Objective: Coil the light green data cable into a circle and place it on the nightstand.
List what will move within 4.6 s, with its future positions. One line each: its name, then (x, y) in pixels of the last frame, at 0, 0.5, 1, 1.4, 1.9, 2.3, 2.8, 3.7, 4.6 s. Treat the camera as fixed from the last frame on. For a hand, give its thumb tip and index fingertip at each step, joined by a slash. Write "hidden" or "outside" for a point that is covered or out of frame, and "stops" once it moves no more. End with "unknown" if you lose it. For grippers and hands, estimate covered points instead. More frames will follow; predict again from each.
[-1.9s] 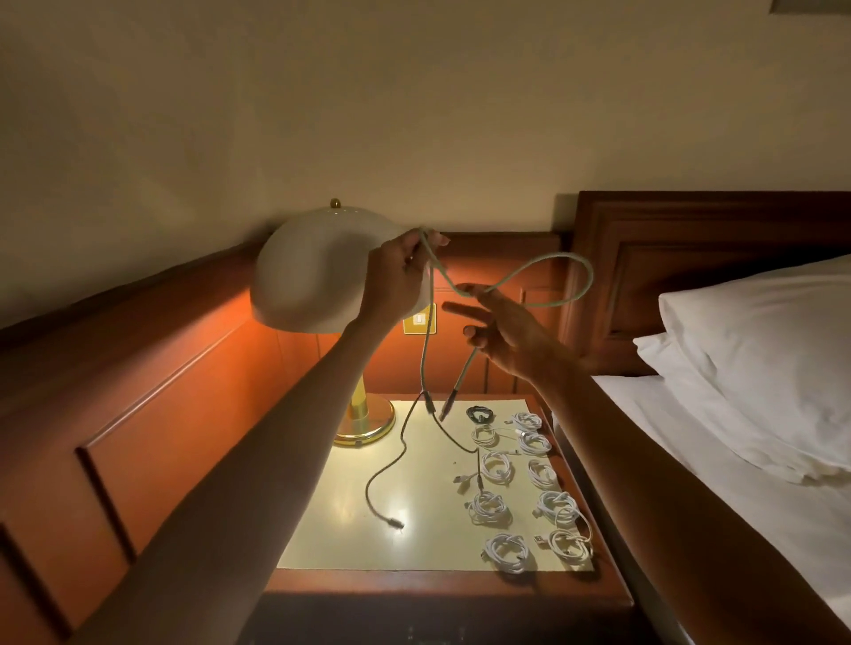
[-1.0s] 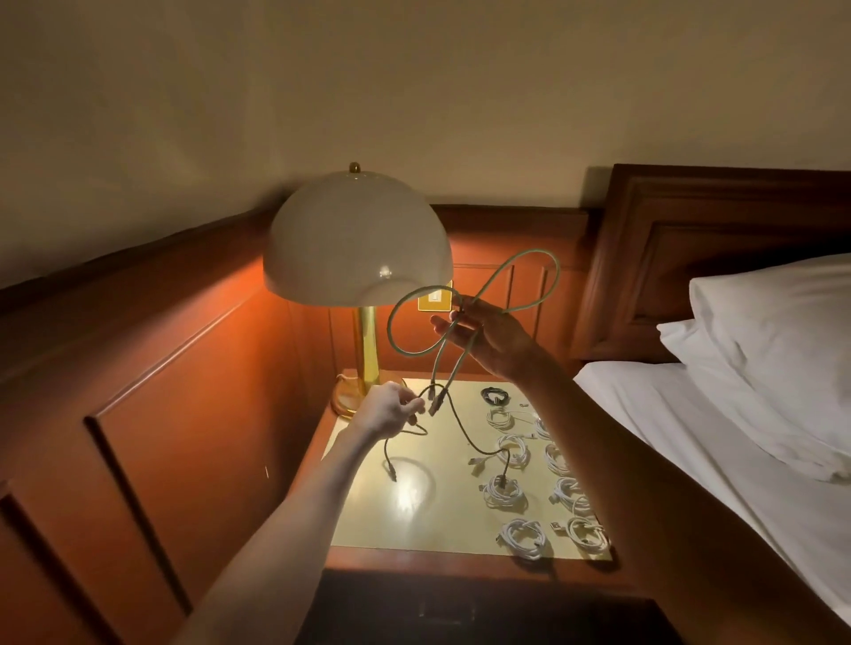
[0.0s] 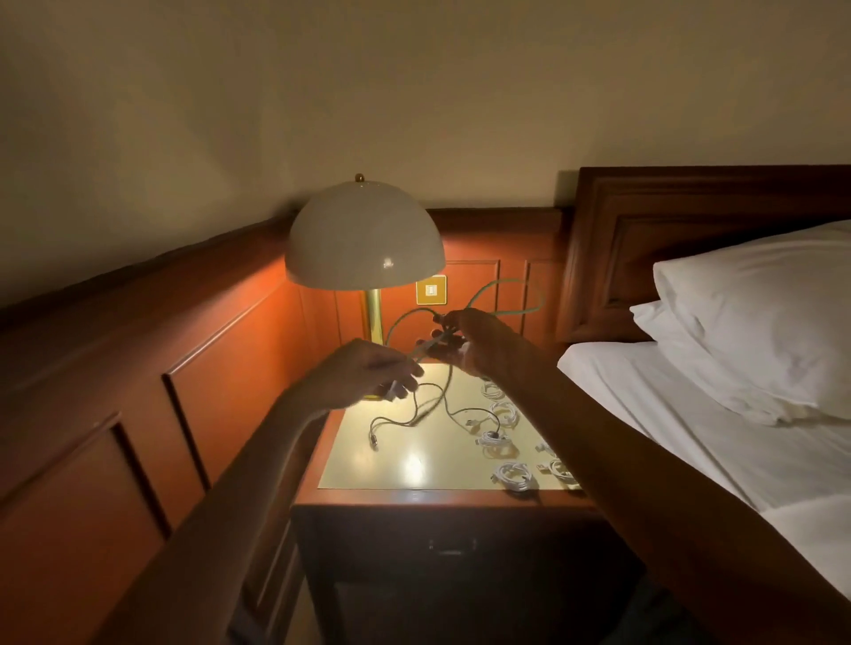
light green data cable: (449, 332) (413, 414) (438, 363) (409, 362) (398, 365) (369, 361) (395, 404) (391, 414) (386, 396)
left hand: (407, 369)/(419, 374) (373, 343)/(385, 359) (388, 323)/(405, 332) (389, 323)/(415, 320) (396, 359)/(417, 372) (352, 323)/(371, 320) (402, 383)/(416, 409) (395, 389)/(411, 416) (387, 377)/(397, 378)
right hand: (437, 326)/(431, 324) (430, 349)/(431, 449) (411, 334)/(401, 350) (396, 359)/(398, 386) (408, 349)/(416, 348) (392, 380)/(377, 397) (399, 377)/(405, 370) (407, 385)/(413, 380) (420, 426)/(416, 421)

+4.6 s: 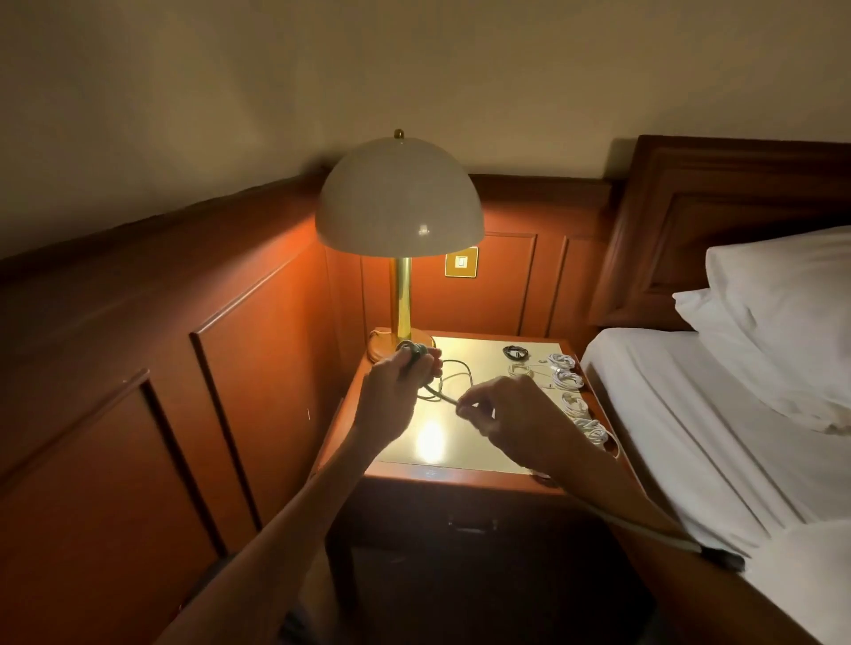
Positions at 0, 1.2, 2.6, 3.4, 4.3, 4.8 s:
light green data cable: (423, 372) (433, 393) (401, 380) (450, 430) (470, 421) (482, 419)
left hand: (424, 353)/(434, 354) (432, 384)/(436, 396) (372, 354)/(394, 352) (465, 416)/(463, 441) (470, 381)/(479, 421) (479, 379)/(476, 419)
right hand: (459, 407)/(453, 401) (459, 403)/(450, 401) (446, 405)/(443, 400) (466, 392)/(477, 393) (487, 415)/(475, 413) (487, 399)/(480, 387)

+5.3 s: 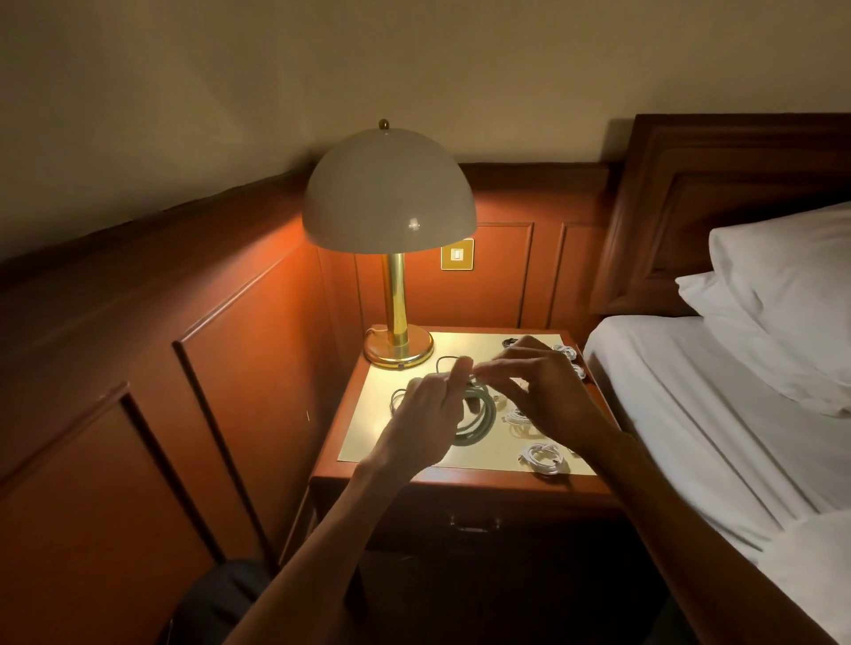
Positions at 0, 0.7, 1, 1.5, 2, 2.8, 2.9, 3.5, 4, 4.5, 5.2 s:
light green data cable: (472, 414) (440, 394) (445, 400) (450, 410) (452, 427) (439, 418) (437, 418) (447, 435) (453, 420) (443, 417) (453, 420)
left hand: (471, 362)/(466, 406) (415, 346)/(425, 337) (433, 348)/(435, 369) (432, 355)/(438, 400) (451, 368)/(462, 409) (448, 364)/(436, 416) (442, 368)/(431, 418) (465, 391)/(442, 431) (466, 375)/(447, 402) (444, 368)/(438, 403) (461, 379)/(452, 393)
right hand: (482, 379)/(471, 370) (458, 374)/(445, 384) (443, 384)/(441, 393) (443, 406)/(461, 367) (452, 421)/(445, 402) (453, 395)/(460, 394) (456, 402)/(460, 399) (488, 395)/(488, 382) (471, 407)/(457, 403) (445, 398)/(433, 405) (450, 407)/(456, 411)

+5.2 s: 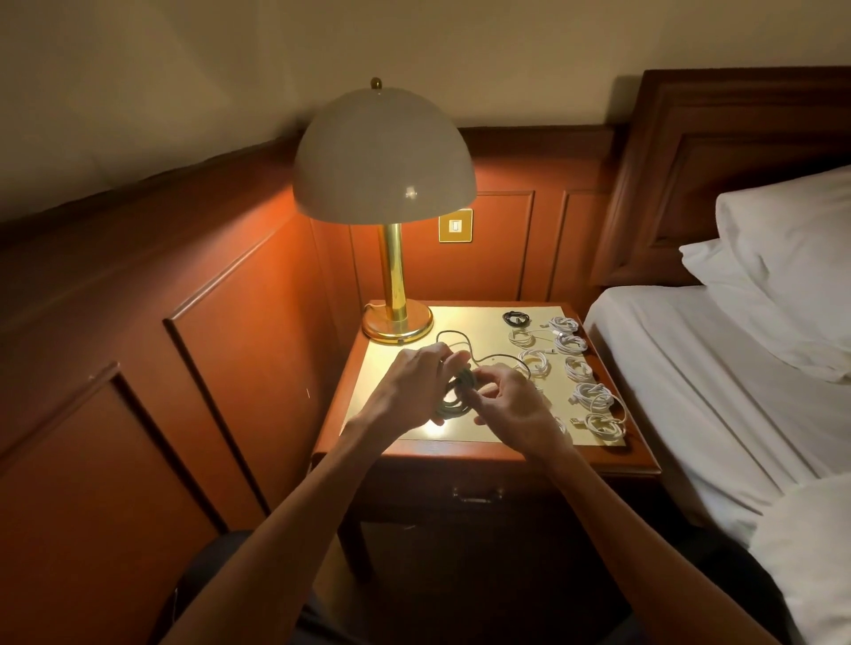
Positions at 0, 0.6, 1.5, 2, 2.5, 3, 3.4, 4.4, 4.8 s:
light green data cable: (456, 394) (451, 420) (455, 390) (458, 402) (444, 389) (451, 382) (453, 381) (483, 413) (487, 416)
left hand: (463, 352)/(454, 367) (473, 376)/(470, 410) (456, 345)/(460, 378) (460, 363)/(467, 389) (454, 345)/(456, 373) (465, 345)/(466, 367) (470, 336)/(466, 368) (483, 400)/(481, 405) (483, 399)/(482, 401)
right hand: (452, 381)/(458, 385) (451, 415)/(446, 401) (467, 368)/(467, 387) (477, 410)/(476, 426) (460, 388)/(446, 408) (464, 370)/(453, 394) (466, 374)/(452, 396) (494, 409)/(503, 421) (489, 420)/(504, 408)

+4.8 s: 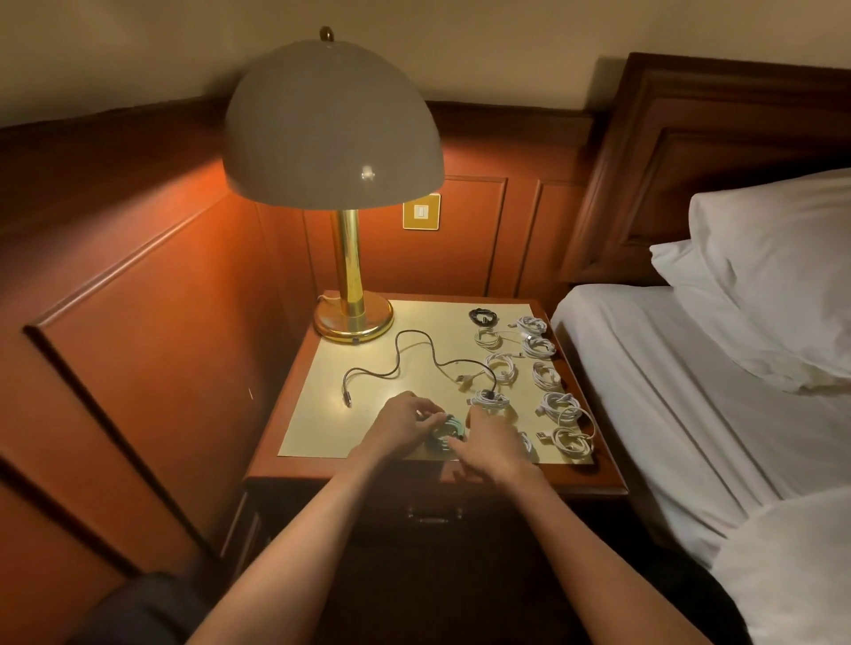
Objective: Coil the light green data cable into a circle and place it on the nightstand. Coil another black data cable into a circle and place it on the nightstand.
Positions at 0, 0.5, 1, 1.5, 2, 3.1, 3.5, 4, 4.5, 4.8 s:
black data cable: (418, 340) (418, 341) (412, 282) (352, 278) (356, 282) (354, 402) (296, 361) (338, 413) (357, 377) (385, 412)
left hand: (444, 413)/(444, 414) (390, 357)/(387, 363) (423, 320)/(422, 315) (280, 277)/(307, 289) (235, 300)/(294, 300) (363, 381)/(398, 392) (291, 310)/(320, 304) (345, 376)/(367, 410) (380, 359)/(387, 357) (377, 383)/(404, 423)
right hand: (450, 437)/(467, 422) (464, 349)/(463, 349) (429, 263)/(437, 266) (328, 204)/(352, 166) (350, 212)/(339, 235) (372, 339)/(380, 336) (334, 400)/(312, 425) (376, 356)/(374, 354) (374, 404)/(378, 399) (405, 365)/(403, 354)

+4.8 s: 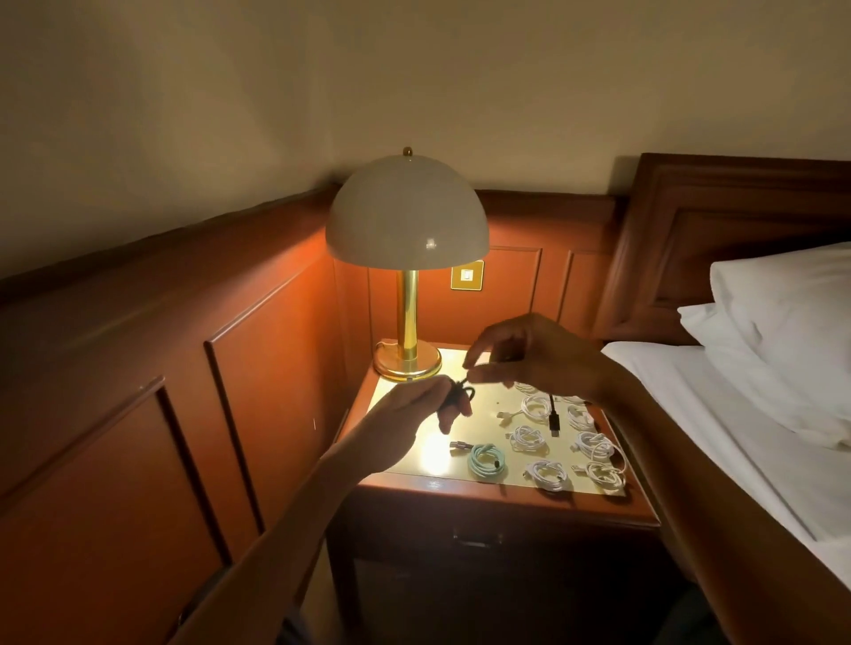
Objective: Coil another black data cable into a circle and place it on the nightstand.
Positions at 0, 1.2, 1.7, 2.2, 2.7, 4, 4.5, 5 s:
black data cable: (457, 394) (438, 361) (433, 382) (444, 391) (452, 396) (455, 390) (442, 394) (455, 409)
left hand: (448, 382)/(464, 416) (429, 360)/(443, 363) (429, 368)/(440, 365) (435, 379)/(449, 375) (448, 388)/(463, 401) (454, 373)/(464, 400) (431, 370)/(450, 386) (437, 388)/(450, 389)
right hand: (469, 369)/(466, 363) (451, 347)/(442, 366) (443, 400)/(435, 407) (437, 402)/(449, 382) (451, 421)/(463, 403) (467, 389)/(454, 394) (457, 388)/(446, 400) (459, 391)/(463, 403)

